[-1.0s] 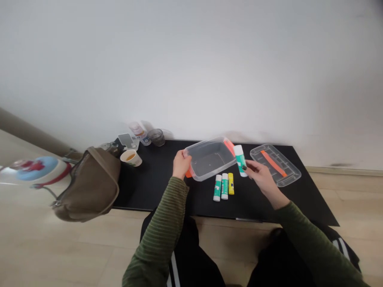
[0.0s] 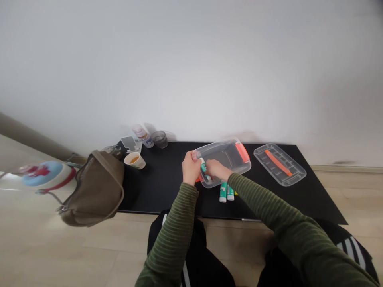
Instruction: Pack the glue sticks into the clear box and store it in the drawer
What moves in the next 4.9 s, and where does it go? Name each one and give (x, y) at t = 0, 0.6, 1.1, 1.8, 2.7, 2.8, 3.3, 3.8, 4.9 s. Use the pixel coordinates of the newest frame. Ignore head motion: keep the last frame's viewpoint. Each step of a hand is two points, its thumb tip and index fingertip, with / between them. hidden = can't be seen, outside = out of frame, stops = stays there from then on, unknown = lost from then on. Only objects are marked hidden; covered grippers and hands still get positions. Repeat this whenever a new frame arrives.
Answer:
yellow glue stick: (236, 192) (236, 192) (243, 185) (217, 164) (211, 169) stops
green and white glue stick: (230, 191) (230, 191) (230, 191) (230, 191) (230, 191) (230, 191) (237, 186) (248, 188) (214, 165)
right hand: (209, 175)/(208, 171) (236, 171)/(233, 170) (244, 186)/(245, 186) (219, 166)/(219, 165) (238, 165)/(234, 161) (249, 173)/(247, 169) (237, 188)/(239, 183) (246, 191)/(249, 190) (217, 174)/(217, 167)

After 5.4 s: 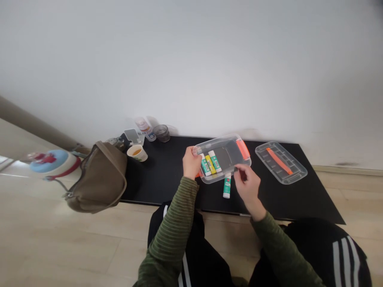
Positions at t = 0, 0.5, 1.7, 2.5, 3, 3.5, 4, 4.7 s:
clear plastic box with orange latches: (222, 158) (222, 159) (227, 163) (241, 172) (244, 176) (242, 174) (242, 173) (245, 175)
clear lid with orange handle: (281, 162) (281, 162) (281, 162) (281, 162) (281, 162) (283, 160) (286, 153) (261, 165)
green and white glue stick: (205, 165) (205, 165) (209, 167) (221, 173) (223, 179) stops
yellow glue stick: (211, 164) (210, 165) (215, 166) (226, 175) (229, 181) stops
green and white glue stick: (215, 161) (215, 162) (220, 165) (232, 173) (235, 179) stops
green and white glue stick: (227, 185) (226, 185) (232, 162) (237, 173) (244, 180) (251, 180) stops
left hand: (197, 157)/(197, 150) (197, 158)/(197, 150) (204, 158)/(205, 150) (215, 163)/(218, 155) (218, 165)/(221, 157) (217, 164)/(221, 156) (217, 163)/(220, 156) (216, 154)/(219, 150)
right hand: (237, 171)/(233, 167) (226, 183)/(230, 179) (230, 161)/(233, 159) (237, 172)/(239, 171) (288, 166)/(286, 166) (281, 179)/(280, 181) (304, 169)/(303, 166) (301, 145)/(294, 146)

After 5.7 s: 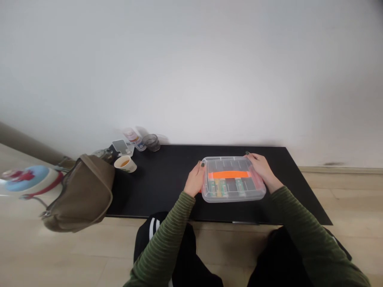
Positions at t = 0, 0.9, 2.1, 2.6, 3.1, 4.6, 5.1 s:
white drawer: hidden hidden hidden hidden (249, 226) (251, 232) (253, 244)
left hand: (204, 164)/(205, 161) (205, 166)/(204, 165) (209, 176)/(206, 168) unknown
right hand: (247, 154)/(243, 158) (249, 155)/(246, 159) (254, 174)/(255, 165) (253, 174)/(255, 164) (269, 190)/(268, 178) (243, 253)/(244, 253) (250, 254)/(248, 266)

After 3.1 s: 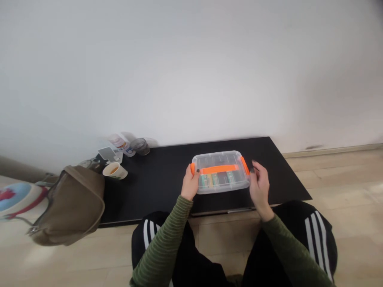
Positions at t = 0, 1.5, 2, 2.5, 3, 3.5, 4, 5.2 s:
clear plastic box with orange latches: (221, 173) (221, 173) (218, 174) (226, 210) (232, 241) (221, 228) (220, 228) hidden
clear lid with orange handle: (220, 169) (220, 166) (217, 169) (224, 205) (230, 234) (220, 222) (219, 222) hidden
white drawer: (238, 211) (244, 218) (247, 228) (249, 238) (249, 238) (249, 238) (249, 238) (241, 211)
left hand: (199, 170)/(194, 163) (201, 170)/(198, 168) (197, 176)/(194, 172) (196, 217)/(193, 205) (207, 237)/(203, 226) (202, 228)/(200, 219) (208, 236)/(208, 225) (224, 225)/(226, 214)
right hand: (253, 177)/(252, 166) (238, 239)/(240, 239) (244, 237)/(243, 249) unknown

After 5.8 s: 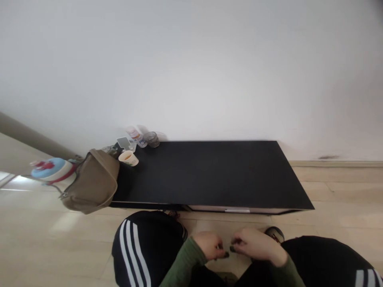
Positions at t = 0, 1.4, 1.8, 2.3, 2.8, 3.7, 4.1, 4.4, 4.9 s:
clear plastic box with orange latches: hidden hidden hidden (214, 212) (214, 224) (263, 229) (239, 186) (228, 173) (227, 169)
clear lid with orange handle: hidden hidden hidden (215, 209) (214, 222) (264, 224) (240, 181) (228, 168) (227, 166)
green and white glue stick: hidden hidden hidden hidden hidden (235, 226) (225, 206) (217, 190) (210, 174)
yellow glue stick: hidden hidden hidden hidden hidden (244, 230) (233, 209) (224, 192) (215, 175)
green and white glue stick: hidden hidden hidden hidden hidden (253, 232) (240, 208) (230, 190) (221, 173)
green and white glue stick: hidden hidden hidden hidden hidden (264, 242) (251, 213) (242, 191) (232, 169)
white drawer: (238, 210) (237, 210) (238, 209) (238, 223) (244, 238) (238, 217) (237, 211) stops
left hand: (225, 254)/(223, 253) (213, 215)/(213, 199) (211, 217)/(212, 199) (224, 243)/(229, 229) (225, 271)/(230, 260) unknown
right hand: (236, 246)/(233, 250) (238, 213)/(239, 214) (238, 216)/(239, 215) (234, 248)/(234, 254) (232, 224)/(238, 230) (293, 226)/(291, 227) (261, 186)/(260, 187) (249, 167)/(253, 173) (253, 161)/(250, 162)

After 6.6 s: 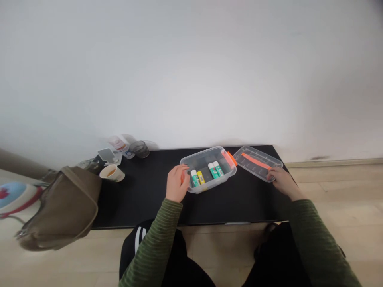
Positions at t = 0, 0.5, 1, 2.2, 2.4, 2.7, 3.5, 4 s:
clear plastic box with orange latches: (208, 169) (208, 169) (208, 169) (196, 169) (196, 169) (196, 169) (200, 168) (200, 168)
green and white glue stick: (195, 179) (194, 176) (192, 178) (186, 180) (186, 180) (186, 180) (186, 180) (187, 175)
yellow glue stick: (201, 178) (201, 178) (200, 181) (193, 177) (193, 177) (193, 177) (188, 172) (185, 169)
green and white glue stick: (214, 171) (212, 172) hidden (238, 185) (238, 183) (238, 181) (233, 182) (233, 182)
green and white glue stick: (218, 169) (216, 170) hidden (241, 180) (241, 180) (239, 176) stops
left hand: (187, 174)/(190, 170) (207, 185)/(202, 190) (209, 191)/(202, 194) (223, 187)/(219, 184) (231, 192)/(227, 184) (226, 190)/(228, 176) (177, 170)/(171, 159) (175, 173)/(174, 161)
right hand: (277, 182)/(269, 181) (236, 166)/(232, 162) unknown

